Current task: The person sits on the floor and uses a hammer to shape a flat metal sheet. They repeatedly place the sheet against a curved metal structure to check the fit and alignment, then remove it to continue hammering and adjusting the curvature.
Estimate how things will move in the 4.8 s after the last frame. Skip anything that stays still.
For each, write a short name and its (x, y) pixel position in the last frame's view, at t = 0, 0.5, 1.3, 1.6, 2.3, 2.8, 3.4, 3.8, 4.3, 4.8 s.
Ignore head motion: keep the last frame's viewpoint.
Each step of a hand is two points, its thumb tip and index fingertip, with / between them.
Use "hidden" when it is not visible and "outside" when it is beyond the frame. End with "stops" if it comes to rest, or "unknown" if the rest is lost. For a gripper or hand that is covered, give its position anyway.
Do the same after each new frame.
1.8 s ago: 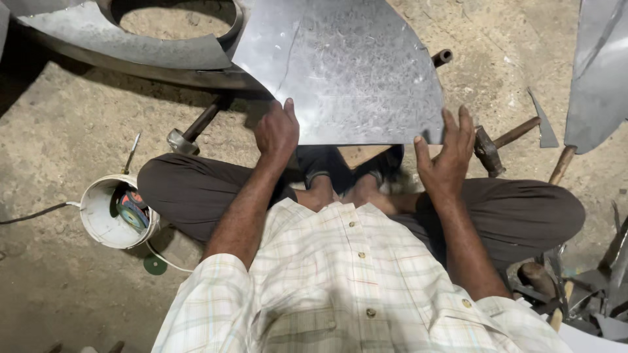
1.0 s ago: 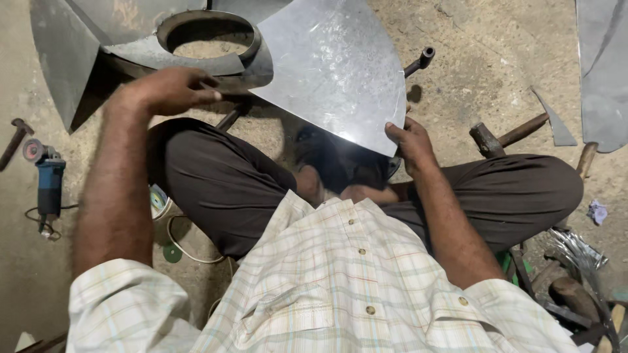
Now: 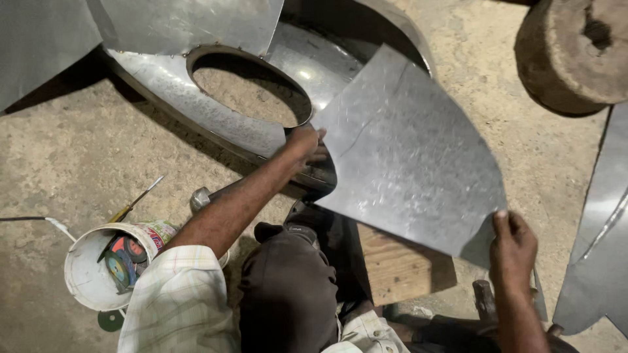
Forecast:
fan-shaped flat metal sheet: (407, 155) (360, 67) (358, 66) (356, 76) (353, 69) (352, 72) (351, 83) (355, 86) (361, 69) (362, 64)
left hand: (323, 132)/(318, 135) (279, 74)/(281, 84) (273, 73)/(273, 83) (273, 74)/(275, 82) (269, 72)/(269, 79) (270, 73)/(270, 82) (271, 74)/(270, 81) (272, 72)/(272, 80) (276, 71)/(275, 81) (277, 70)/(274, 79)
right hand: (500, 217)/(497, 216) (440, 74)/(443, 78) (433, 78)/(440, 64) (425, 120)/(451, 91) (435, 130)/(442, 99) (422, 135)/(443, 94) (435, 116)/(444, 95) (438, 110)/(444, 101) (440, 107)/(444, 97) (444, 101)/(449, 91)

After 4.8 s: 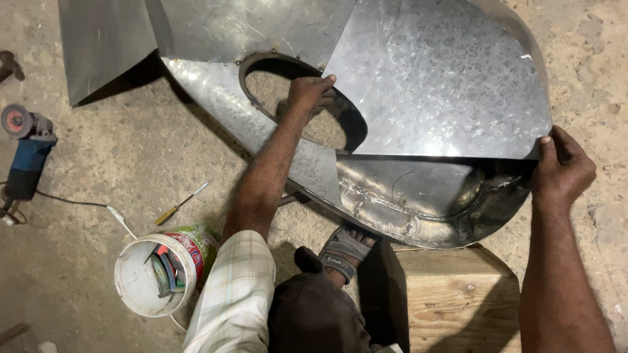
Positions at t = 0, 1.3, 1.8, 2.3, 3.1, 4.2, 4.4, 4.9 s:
fan-shaped flat metal sheet: (440, 78) (444, 81) (442, 90) (434, 91) (429, 99) (437, 94) (426, 89) (426, 99)
left hand: (334, 77)/(329, 85) (337, 75)/(333, 84) (337, 77)/(331, 83) (336, 78)/(333, 89) (329, 78)/(325, 88) (340, 109)/(336, 61) (342, 105)/(342, 54) (334, 103)/(338, 55)
right hand: (546, 139)/(556, 125) (554, 138)/(566, 125) (560, 134)/(566, 123) (556, 161)/(555, 160) (545, 158)/(545, 161) (536, 155)/(562, 135) (492, 141)/(524, 110) (366, 133)/(387, 93)

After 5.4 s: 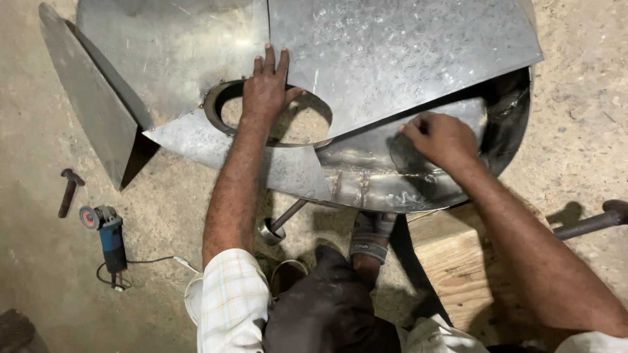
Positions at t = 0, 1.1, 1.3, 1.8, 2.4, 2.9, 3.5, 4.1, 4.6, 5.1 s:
fan-shaped flat metal sheet: (392, 47) (402, 20) (402, 19) (400, 23) (401, 32) (404, 36) (400, 33) stops
left hand: (305, 95)/(284, 48) (309, 89)/(287, 44) (309, 89)/(287, 44) (301, 95)/(288, 44) (285, 82)/(282, 47) (287, 82)/(283, 50) (278, 87)/(250, 42) (277, 134)/(269, 121) (291, 136)/(284, 123) (282, 87)/(284, 86)
right hand: (402, 131)/(413, 132) (423, 94)/(424, 92) (425, 92)/(430, 91) (427, 91)/(435, 89) (426, 91)/(427, 94) (426, 92)/(426, 97) (425, 92)/(425, 97) (425, 91)/(425, 97) (426, 92)/(427, 98) (431, 86)/(435, 83)

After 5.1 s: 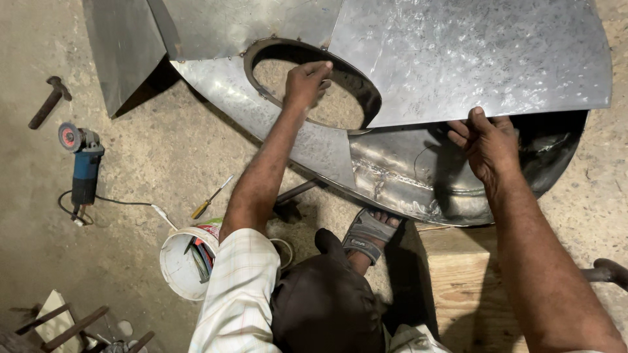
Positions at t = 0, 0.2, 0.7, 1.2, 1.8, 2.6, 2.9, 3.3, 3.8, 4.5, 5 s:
fan-shaped flat metal sheet: (466, 47) (465, 48) (465, 48) (467, 52) (469, 54) (469, 53) (467, 54) (466, 52) (470, 50) (458, 56) (446, 48)
left hand: (330, 64)/(329, 65) (334, 53)/(333, 55) (333, 54)/(333, 57) (334, 56)/(333, 58) (333, 56)/(332, 58) (333, 53)/(333, 57) (336, 50)/(337, 60) (337, 50)/(337, 61) (336, 49)/(336, 59) (334, 51)/(334, 61) (331, 50)/(331, 62)
right hand: (477, 108)/(478, 108) (479, 108)/(478, 111) (479, 109)/(478, 114) (481, 110)/(477, 116) (480, 110)/(478, 117) (478, 110)/(474, 117) (478, 110)/(475, 117) (479, 110)/(478, 117) (477, 111)/(474, 117) (471, 113)/(467, 119) (503, 95)/(489, 113)

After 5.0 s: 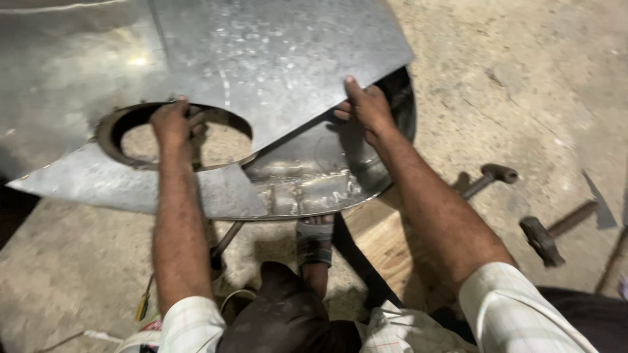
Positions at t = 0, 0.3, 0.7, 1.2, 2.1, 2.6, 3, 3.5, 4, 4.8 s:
fan-shaped flat metal sheet: (283, 54) (292, 45) (296, 46) (298, 47) (298, 47) (300, 55) (298, 50) (298, 50) (300, 53) (297, 49)
left hand: (184, 95)/(190, 106) (186, 91)/(194, 101) (189, 89)/(196, 97) (190, 91)/(196, 98) (189, 91)/(198, 99) (189, 93)/(198, 101) (188, 92)/(194, 99) (187, 104)/(165, 83) stops
right hand: (347, 74)/(347, 92) (344, 80)/(346, 88) (344, 80)/(349, 86) (344, 77)/(352, 88) (346, 79)/(351, 82) (344, 80)/(350, 88) (344, 79)/(351, 83) (343, 79)/(352, 84) (345, 80)/(359, 83) (340, 79)/(348, 85)

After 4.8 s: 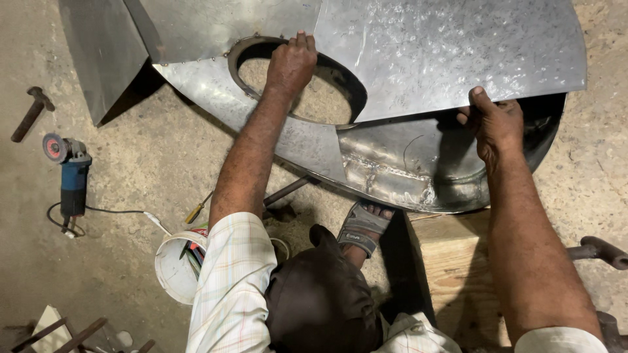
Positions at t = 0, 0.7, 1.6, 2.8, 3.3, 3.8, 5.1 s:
fan-shaped flat metal sheet: (446, 39) (434, 44) (431, 53) (451, 67) (452, 67) (452, 68) (469, 74)
right hand: (476, 86)/(479, 95) (474, 85)/(473, 96) (476, 82)/(475, 96) (480, 84)/(475, 99) (480, 85)/(474, 100) (478, 85)/(472, 102) (369, 112)/(367, 126)

